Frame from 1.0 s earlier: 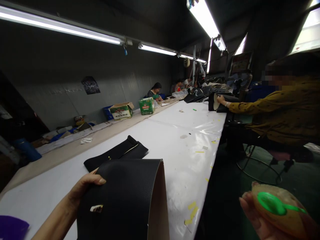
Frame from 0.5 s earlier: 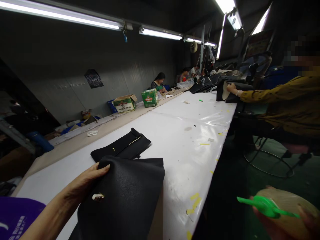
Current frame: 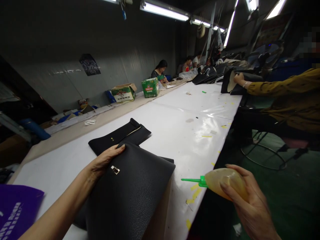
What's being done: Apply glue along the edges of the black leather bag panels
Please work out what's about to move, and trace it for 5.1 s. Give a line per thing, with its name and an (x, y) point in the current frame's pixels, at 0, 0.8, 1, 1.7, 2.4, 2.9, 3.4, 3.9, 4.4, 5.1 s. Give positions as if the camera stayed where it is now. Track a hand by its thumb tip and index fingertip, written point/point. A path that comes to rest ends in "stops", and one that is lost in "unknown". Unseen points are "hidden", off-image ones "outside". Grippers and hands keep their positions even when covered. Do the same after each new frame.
black leather bag body with gold clasp: (129, 193) (129, 194) (129, 194) (128, 197) (128, 197) (128, 197) (127, 199) (126, 201) stops
glue bottle with green nozzle: (223, 184) (194, 168) (195, 165) (194, 175) (194, 164) (194, 179) (194, 177) (191, 199) (197, 191) (194, 204)
left hand: (128, 148)/(129, 149) (130, 148)/(133, 149) (130, 148)/(133, 149) (127, 149)/(131, 149) (127, 149)/(130, 149) (126, 150)/(131, 150) (126, 151)/(129, 151) (126, 152)/(130, 151) (128, 154)/(127, 151) (128, 155)/(129, 151)
right hand: (225, 181)/(229, 168) (191, 165)/(197, 157) (193, 164)/(198, 156) (193, 171)/(196, 162) (193, 163)/(197, 155) (192, 174)/(194, 164) (194, 178)/(197, 168) (191, 193)/(192, 180) (196, 194)/(198, 180) (192, 200)/(194, 185)

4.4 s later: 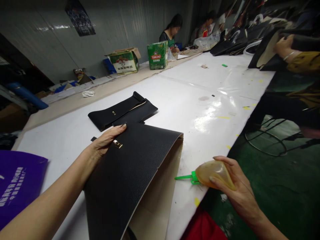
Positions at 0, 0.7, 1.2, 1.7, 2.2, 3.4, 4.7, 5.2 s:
black leather bag body with gold clasp: (131, 181) (131, 181) (132, 182) (132, 178) (133, 171) (133, 168) (133, 177) (134, 182)
glue bottle with green nozzle: (213, 175) (208, 187) (212, 184) (211, 176) (210, 171) (209, 160) (213, 181) (205, 207)
right hand: (211, 178)/(215, 164) (207, 184)/(210, 168) (210, 189)/(213, 170) (209, 178)/(212, 164) (209, 168)/(210, 155) (208, 157)/(210, 147) (211, 181)/(215, 169) (205, 197)/(207, 181)

